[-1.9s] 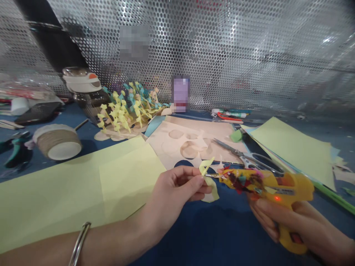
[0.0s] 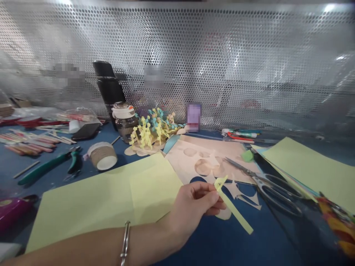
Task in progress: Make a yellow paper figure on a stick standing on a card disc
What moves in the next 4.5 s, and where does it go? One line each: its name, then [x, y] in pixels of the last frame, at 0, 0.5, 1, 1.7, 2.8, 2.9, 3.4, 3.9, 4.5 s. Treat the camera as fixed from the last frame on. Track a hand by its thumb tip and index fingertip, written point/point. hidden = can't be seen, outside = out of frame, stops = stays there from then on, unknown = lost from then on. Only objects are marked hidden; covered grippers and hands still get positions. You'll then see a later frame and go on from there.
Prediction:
yellow paper figure on a stick: [220, 186] [223, 189] [223, 188] [227, 190] [229, 193] [229, 193] [231, 190] stops
left hand: [223, 190]/[219, 196] [226, 194]/[220, 199] [227, 194]/[223, 197] [227, 195]/[224, 199] [230, 198]/[229, 203] [231, 199]/[229, 203] [233, 201]/[227, 197] [233, 200]/[231, 199] [235, 204]/[228, 203]

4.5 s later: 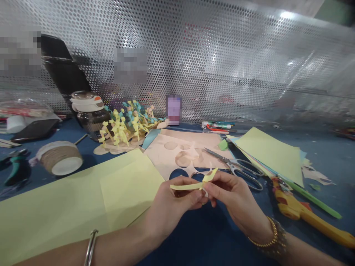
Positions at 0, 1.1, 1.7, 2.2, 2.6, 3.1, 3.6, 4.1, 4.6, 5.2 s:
yellow paper figure on a stick: [207, 180] [211, 177] [200, 171] [200, 172] stops
left hand: [208, 190]/[203, 191] [201, 190]/[202, 174] [202, 188]/[204, 194] [204, 192]/[203, 192] [204, 191]/[203, 191] [204, 193]/[203, 193] [203, 192]/[202, 194] [202, 194]/[201, 193] stops

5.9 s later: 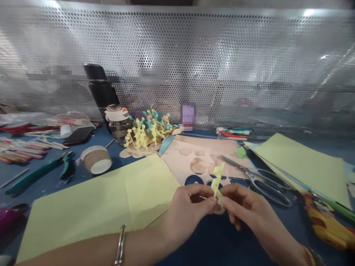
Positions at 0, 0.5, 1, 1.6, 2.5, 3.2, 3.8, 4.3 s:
yellow paper figure on a stick: [217, 180] [218, 179] [219, 182] [219, 180] [226, 183] [227, 182] [227, 181] [226, 179]
left hand: [220, 198]/[220, 202] [221, 198]/[218, 198] [223, 200]/[220, 201] [223, 199]/[220, 200] [222, 196]/[221, 197] [222, 195]/[213, 191] [223, 201]/[224, 199] [221, 197]/[218, 198]
right hand: [219, 196]/[218, 196] [220, 194]/[221, 199] [221, 192]/[219, 195] [220, 196]/[220, 196] [222, 194]/[224, 196] [224, 190]/[225, 196] [225, 190]/[225, 194] [226, 188]/[222, 191]

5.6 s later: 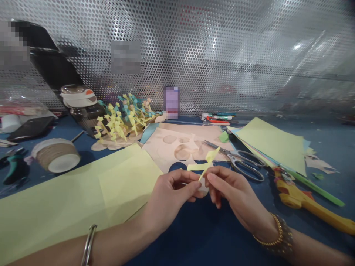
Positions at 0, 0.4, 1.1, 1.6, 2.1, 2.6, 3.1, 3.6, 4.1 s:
yellow paper figure on a stick: [208, 163] [219, 169] [211, 163] [210, 159] [203, 158] [203, 159] [202, 159] stops
left hand: [203, 182]/[201, 182] [209, 189]/[210, 191] [205, 183]/[201, 185] [203, 181]/[200, 183] [197, 175]/[192, 166] [198, 175]/[194, 173] [197, 174]/[193, 173] [197, 177]/[194, 176] [196, 174]/[194, 175]
right hand: [206, 174]/[203, 179] [204, 177]/[204, 184] [202, 174]/[201, 176] [193, 167]/[195, 170] [196, 172]/[194, 176] stops

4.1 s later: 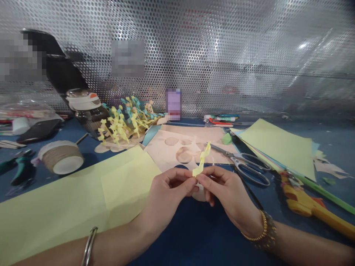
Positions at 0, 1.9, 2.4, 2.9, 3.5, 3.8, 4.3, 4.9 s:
yellow hot glue gun: [301, 199] [301, 199] hidden hidden [255, 178] [253, 178] stops
yellow paper figure on a stick: [202, 161] [194, 159] [193, 157] [193, 156] [192, 155] [193, 156] stops
left hand: [198, 178]/[196, 178] [196, 175]/[193, 178] [196, 174]/[193, 177] [195, 173]/[193, 178] [193, 172]/[191, 176] stops
right hand: [197, 175]/[197, 180] [242, 186]/[239, 165] unknown

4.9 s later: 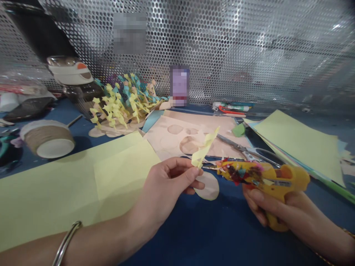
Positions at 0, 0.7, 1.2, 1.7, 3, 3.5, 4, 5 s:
yellow hot glue gun: [274, 180] [273, 179] [272, 179] [272, 179] hidden [341, 210] [348, 215] outside
yellow paper figure on a stick: [204, 149] [204, 150] [204, 150] [204, 150] [205, 152] [205, 151] [205, 152] [212, 155]
left hand: [202, 168]/[197, 170] [202, 169]/[199, 174] [202, 168]/[198, 174] [203, 168]/[199, 175] [203, 169]/[200, 174] [204, 170]/[201, 177] [205, 171]/[203, 178] [210, 175]/[209, 182]

